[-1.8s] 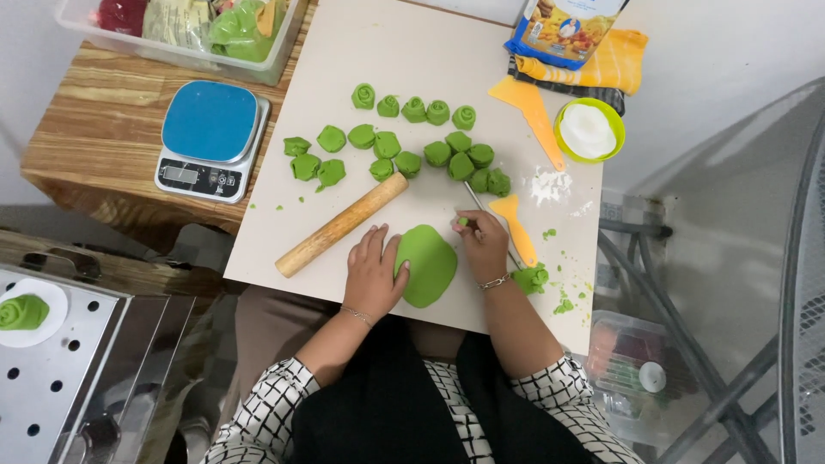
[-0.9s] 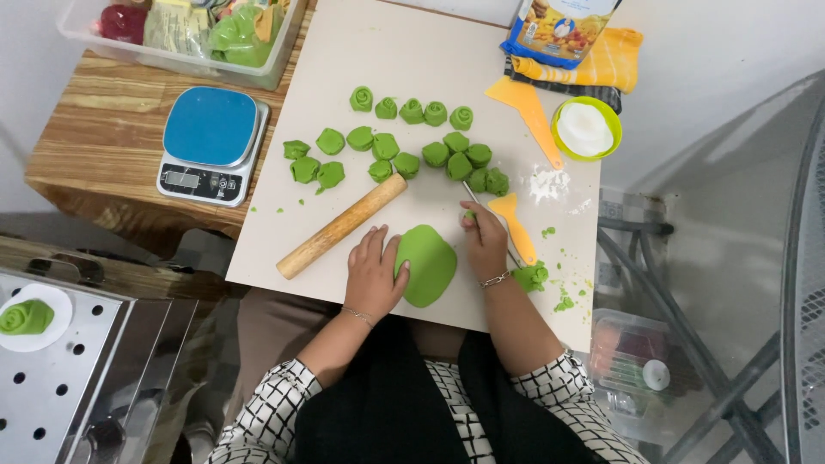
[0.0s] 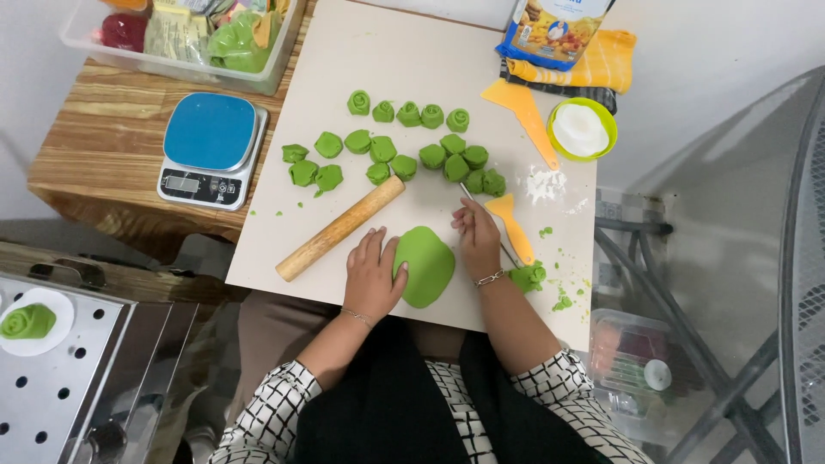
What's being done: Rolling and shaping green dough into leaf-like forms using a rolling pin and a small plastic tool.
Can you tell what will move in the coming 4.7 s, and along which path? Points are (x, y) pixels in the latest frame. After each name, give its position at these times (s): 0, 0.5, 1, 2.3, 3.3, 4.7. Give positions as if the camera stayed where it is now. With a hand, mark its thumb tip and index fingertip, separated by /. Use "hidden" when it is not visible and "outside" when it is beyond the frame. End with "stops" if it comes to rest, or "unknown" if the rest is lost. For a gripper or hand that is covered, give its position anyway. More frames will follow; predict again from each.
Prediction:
right hand: (472, 216)/(462, 202) (455, 219)/(458, 207) (468, 218)/(457, 222) (455, 220)/(446, 223) (447, 222)/(450, 216) (463, 222)/(453, 217)

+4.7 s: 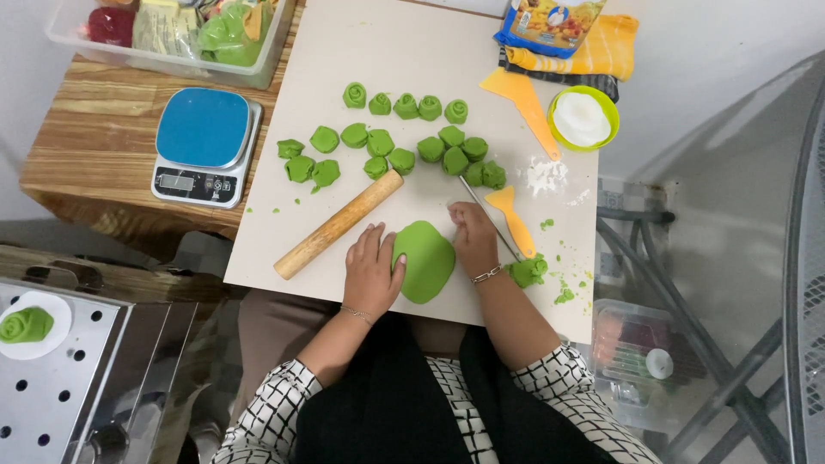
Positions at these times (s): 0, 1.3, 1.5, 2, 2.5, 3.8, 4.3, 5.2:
tiny green dough ball: hidden hidden hidden hidden (452, 215) (423, 262) stops
left hand: (402, 257)/(392, 236) (402, 257)/(392, 236) (402, 257)/(392, 236) (402, 258)/(392, 236) (402, 258)/(393, 236) (414, 278)/(419, 263) (415, 281)/(421, 264) (399, 259)/(394, 234)
right hand: (462, 215)/(451, 210) (454, 214)/(448, 213) (461, 211)/(453, 214) (463, 212)/(454, 211) (450, 216)/(449, 205) (428, 263)/(424, 266) (450, 276)/(429, 253) (510, 242)/(526, 232)

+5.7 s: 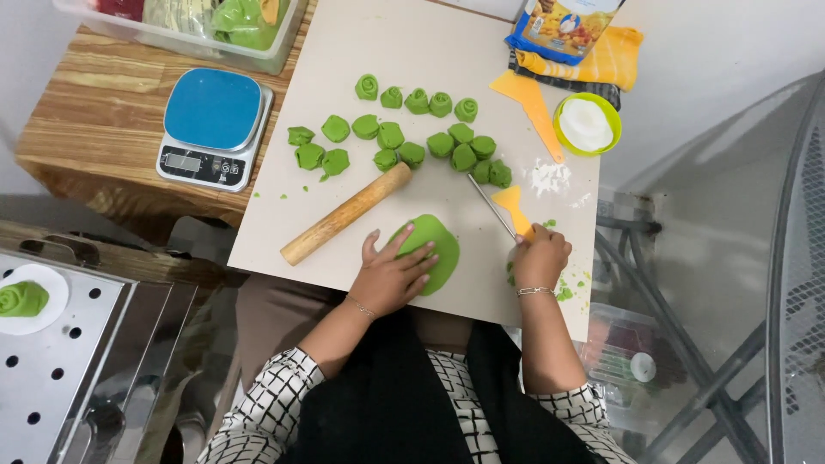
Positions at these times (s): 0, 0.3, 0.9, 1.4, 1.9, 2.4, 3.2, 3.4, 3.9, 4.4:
small orange plastic scraper: (517, 211) (525, 216) (481, 237) (459, 246) (454, 247) (454, 251) (484, 226) (456, 215) (442, 221) (433, 219)
left hand: (426, 275)/(435, 260) (425, 272)/(432, 257) (422, 274)/(428, 259) (422, 273)/(428, 257) (422, 274)/(430, 257) (422, 275)/(431, 258) (402, 254)/(393, 225) (418, 262)/(390, 222) (418, 263)/(389, 223) (408, 254)/(389, 223)
right hand: (520, 240)/(535, 232) (536, 235)/(541, 233) (487, 239)/(492, 240) (462, 246)/(464, 242) (456, 248)/(452, 246) (462, 251)/(454, 256) (488, 224)/(500, 203) (457, 217)/(467, 196) (443, 226)/(451, 211) (429, 226)/(434, 211)

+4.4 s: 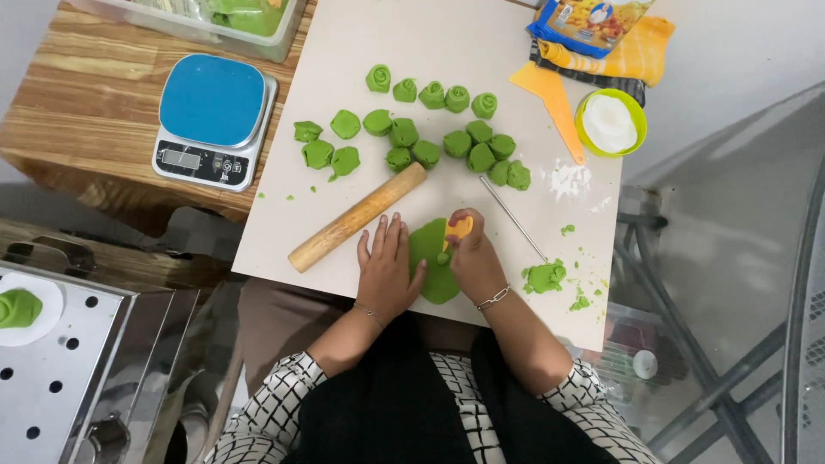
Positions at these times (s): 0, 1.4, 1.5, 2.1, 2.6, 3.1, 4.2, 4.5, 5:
small orange plastic scraper: (456, 231) (430, 248) (430, 249) (414, 246) (448, 225) (474, 288) (459, 290) (459, 324) (519, 294)
left hand: (425, 261)/(405, 227) (418, 273)/(386, 230) (419, 274)/(387, 231) (406, 270)/(388, 230) (398, 269)/(380, 231) (412, 272)/(406, 255) (412, 273)/(405, 253) stops
right hand: (449, 234)/(455, 220) (435, 243)/(433, 243) (433, 243)/(433, 241) (417, 245)/(421, 249) (463, 226)/(465, 222) (485, 285)/(491, 274) (468, 285)/(471, 281) (466, 317)/(467, 314) (520, 300)/(516, 296)

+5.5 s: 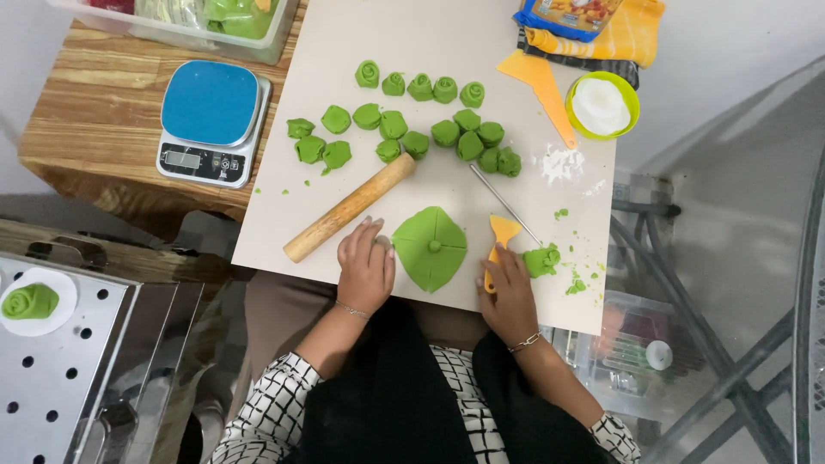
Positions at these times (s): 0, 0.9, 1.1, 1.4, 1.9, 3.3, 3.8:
small orange plastic scraper: (498, 250) (516, 234) (514, 230) (502, 233) (481, 224) (471, 227) (501, 219)
left hand: (391, 250)/(387, 248) (403, 257)/(401, 235) (396, 252)/(387, 232) (390, 247)/(387, 246) (401, 248)/(403, 234) (442, 217)/(443, 218) (432, 223)/(441, 222)
right hand: (479, 277)/(483, 261) (530, 264)/(530, 241) (528, 253)/(526, 234) (518, 244)/(514, 231) (499, 224)/(496, 218) (487, 235)/(479, 226) (487, 228)/(483, 214)

